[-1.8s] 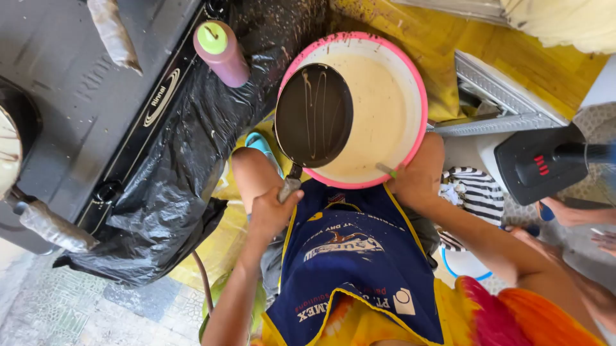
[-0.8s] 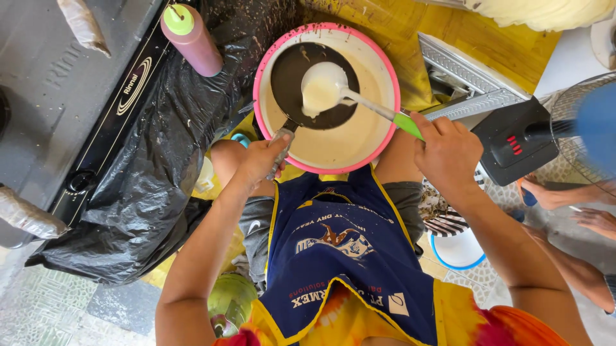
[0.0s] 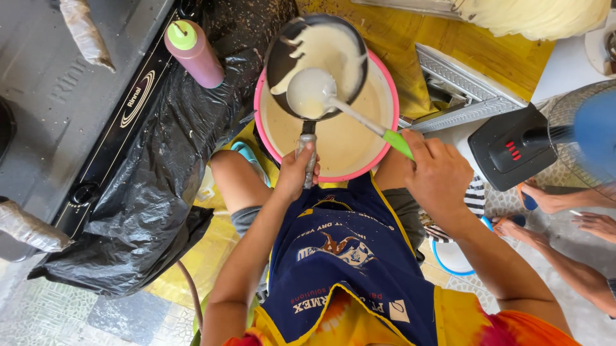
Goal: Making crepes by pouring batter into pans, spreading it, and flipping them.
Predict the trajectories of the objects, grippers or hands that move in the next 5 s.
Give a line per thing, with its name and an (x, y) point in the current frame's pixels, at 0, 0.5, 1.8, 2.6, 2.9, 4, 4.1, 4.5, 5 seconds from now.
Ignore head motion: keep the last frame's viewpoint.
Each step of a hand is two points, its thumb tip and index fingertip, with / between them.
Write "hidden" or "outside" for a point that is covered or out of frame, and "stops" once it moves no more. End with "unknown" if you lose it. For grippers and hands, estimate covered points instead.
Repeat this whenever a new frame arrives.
black frying pan with wrapped handle: (316, 63) (360, 106) (321, 124) (285, 120) (240, 111) (18, 125) stops
black frying pan with wrapped handle: (31, 227) (31, 227) (31, 227) (31, 227) outside outside outside outside (121, 76)
ladle with green handle: (361, 119) (378, 107) (370, 163) (373, 169) stops
sauce squeeze bottle with green cap: (195, 55) (195, 55) (195, 55) (195, 55) (195, 55) (195, 55) (195, 55) (195, 55) (239, 84)
left hand: (311, 143)/(318, 159) (323, 170)/(315, 180) (285, 170)/(275, 177) (259, 168)/(257, 169) (227, 175)/(233, 180) (87, 235)/(94, 229) unknown
right hand: (416, 152)/(407, 133) (414, 143)/(417, 125) (375, 173)/(377, 172) (169, 217)/(149, 206) outside (474, 81)/(488, 69) (487, 71)/(522, 36) (495, 64)/(535, 27) (274, 156)/(270, 162)

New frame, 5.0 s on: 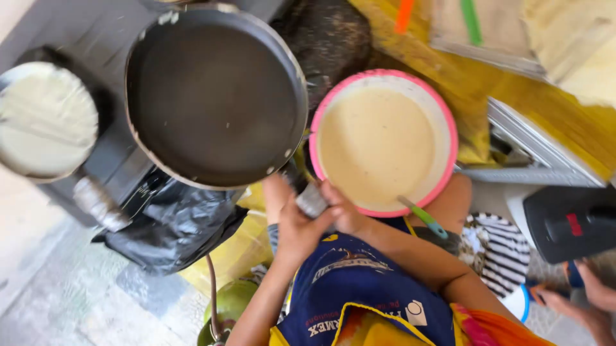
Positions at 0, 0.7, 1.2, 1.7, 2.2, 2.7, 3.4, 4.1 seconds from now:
black frying pan with wrapped handle: (217, 96) (302, 161) (371, 165) (240, 150) (249, 151) (355, 163) (355, 130) (341, 106)
ladle with green handle: (421, 215) (421, 215) (421, 215) (421, 215) (434, 193) (449, 170) (419, 163) (418, 157)
sauce squeeze bottle with green cap: (310, 114) (367, 169) (423, 184) (337, 99) (253, 94) stops
left hand: (345, 215)/(321, 187) (299, 233)/(298, 247) (350, 230)/(345, 243) (265, 257)/(268, 263) (280, 270)/(277, 274) (326, 220)/(313, 232) (322, 184)/(317, 195) (333, 197)/(338, 200)
right hand: (329, 187)/(322, 191) (342, 182)/(349, 140) (405, 209)/(422, 172) (321, 108)/(337, 69) (357, 178)/(362, 159) (479, 189)/(478, 188) (472, 203)/(469, 185) (480, 208)/(471, 190)

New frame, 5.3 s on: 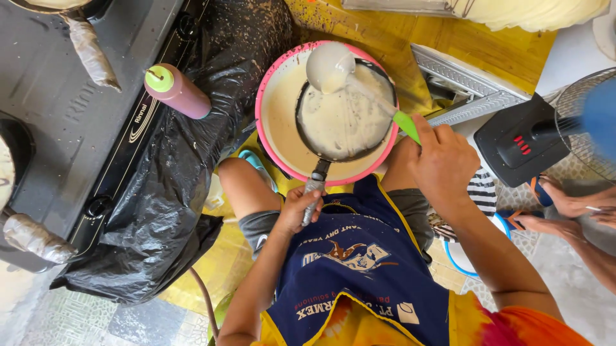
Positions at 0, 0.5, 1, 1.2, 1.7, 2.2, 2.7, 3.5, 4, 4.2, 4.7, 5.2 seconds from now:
black frying pan with wrapped handle: (346, 111) (302, 106) (331, 114) (325, 108) (315, 106) outside outside (106, 75) stops
black frying pan with wrapped handle: (60, 6) (60, 6) (60, 6) (60, 6) (60, 6) outside outside outside outside (157, 39) (104, 183) (280, 128)
ladle with green handle: (373, 98) (391, 103) (373, 158) (368, 164) (375, 168) (381, 172) stops
sauce squeeze bottle with green cap: (178, 92) (178, 92) (178, 92) (178, 92) (178, 92) (178, 92) (178, 92) (178, 92) (178, 92) (178, 89) (178, 82) (312, 122)
left hand: (319, 191)/(321, 193) (285, 176)/(273, 182) (282, 177)/(274, 167) (288, 173)/(277, 164) (300, 174)/(293, 178) (180, 81)/(191, 95) (91, 39)/(115, 47) (245, 184)/(226, 185) (362, 140)/(333, 102) (304, 159)/(280, 137) (192, 253)/(197, 260) (286, 206)/(283, 219)
right hand: (421, 138)/(417, 118) (425, 141)/(427, 123) (393, 166)/(397, 171) (380, 174)/(381, 172) (177, 128)/(181, 108) outside (393, 73)/(363, 71) (479, 79)/(515, 48) (400, 67)/(393, 77) (290, 131)/(278, 162) (170, 100)/(180, 57) (311, 148)/(313, 102)

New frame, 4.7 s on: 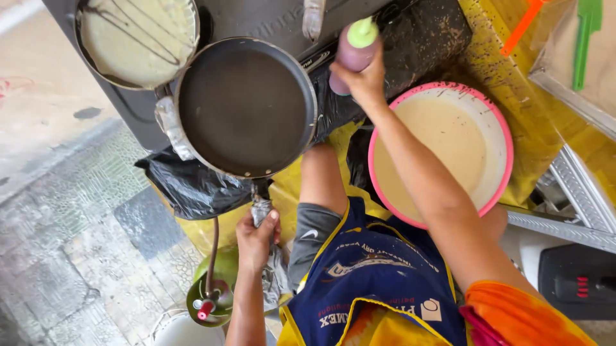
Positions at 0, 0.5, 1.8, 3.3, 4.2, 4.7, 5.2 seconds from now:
black frying pan with wrapped handle: (245, 108) (413, 150) (294, 132) (436, 159) (439, 132) (463, 121) (473, 182)
ladle with green handle: (455, 235) (455, 235) hidden (519, 210) (531, 171) (514, 202) (509, 201)
sauce squeeze bottle with green cap: (353, 56) (463, 169) (377, 60) stops
left hand: (277, 212)/(275, 220) (373, 219)/(361, 228) (280, 243)/(278, 251) (377, 204)/(353, 205) (391, 175)/(384, 191) (414, 196)/(410, 208) (423, 211)/(406, 218)
right hand: (335, 67)/(369, 35) (447, 190)/(472, 150) (400, 97)/(406, 87) (553, 245)/(551, 238) (558, 231)/(570, 210) (556, 266)/(560, 245) (527, 253)/(539, 237)

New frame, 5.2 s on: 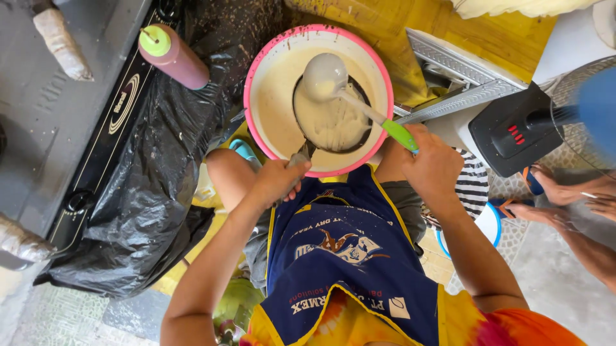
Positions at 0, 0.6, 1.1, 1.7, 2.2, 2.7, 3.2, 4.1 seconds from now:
black frying pan with wrapped handle: (21, 240) (21, 240) (21, 240) (21, 240) (21, 240) (21, 240) outside outside
black frying pan with wrapped handle: (332, 113) (345, 103) (308, 90) (319, 105) (306, 102) (295, 107) (32, 66) outside
ladle with green handle: (368, 111) (390, 93) (400, 98) (371, 155) (363, 160) hidden hidden (375, 165)
left hand: (309, 164)/(303, 178) (314, 175)/(310, 185) (284, 167)/(272, 179) (274, 167)/(262, 173) (278, 168)/(269, 176) (272, 174)/(271, 181) (101, 202)/(122, 211) (140, 224)/(174, 209)
right hand: (409, 147)/(410, 127) (432, 148)/(432, 123) (435, 146)/(438, 127) (390, 169)/(381, 156) (345, 174)/(350, 152) (88, 224)/(99, 207) outside (466, 91)/(449, 70)

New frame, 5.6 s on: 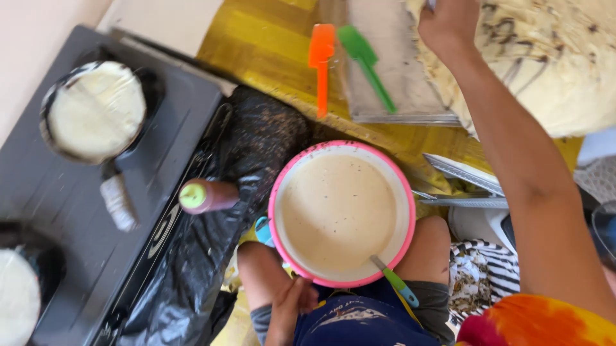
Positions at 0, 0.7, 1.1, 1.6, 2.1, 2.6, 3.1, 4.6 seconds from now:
black frying pan with wrapped handle: hidden (155, 270) (270, 241) (344, 237) (217, 241) (242, 245) (313, 218) (311, 178)
ladle with green handle: (394, 280) (394, 280) (394, 280) (394, 280) (394, 280) (394, 280) (411, 227) (364, 247)
sauce squeeze bottle with green cap: (209, 196) (216, 188) (301, 237) (387, 273) (285, 201) (198, 213) stops
left hand: (299, 281)/(310, 279) outside (274, 332)/(277, 345) (323, 318)/(322, 329) outside outside (291, 301)/(283, 304) (311, 273)/(320, 275)
right hand: (408, 23)/(421, 20) (217, 214)/(226, 164) (282, 259)/(288, 206) (375, 299)/(381, 250) (270, 220)/(280, 178) (312, 263)/(315, 236) (441, 243)/(440, 246) (425, 294)/(412, 282)

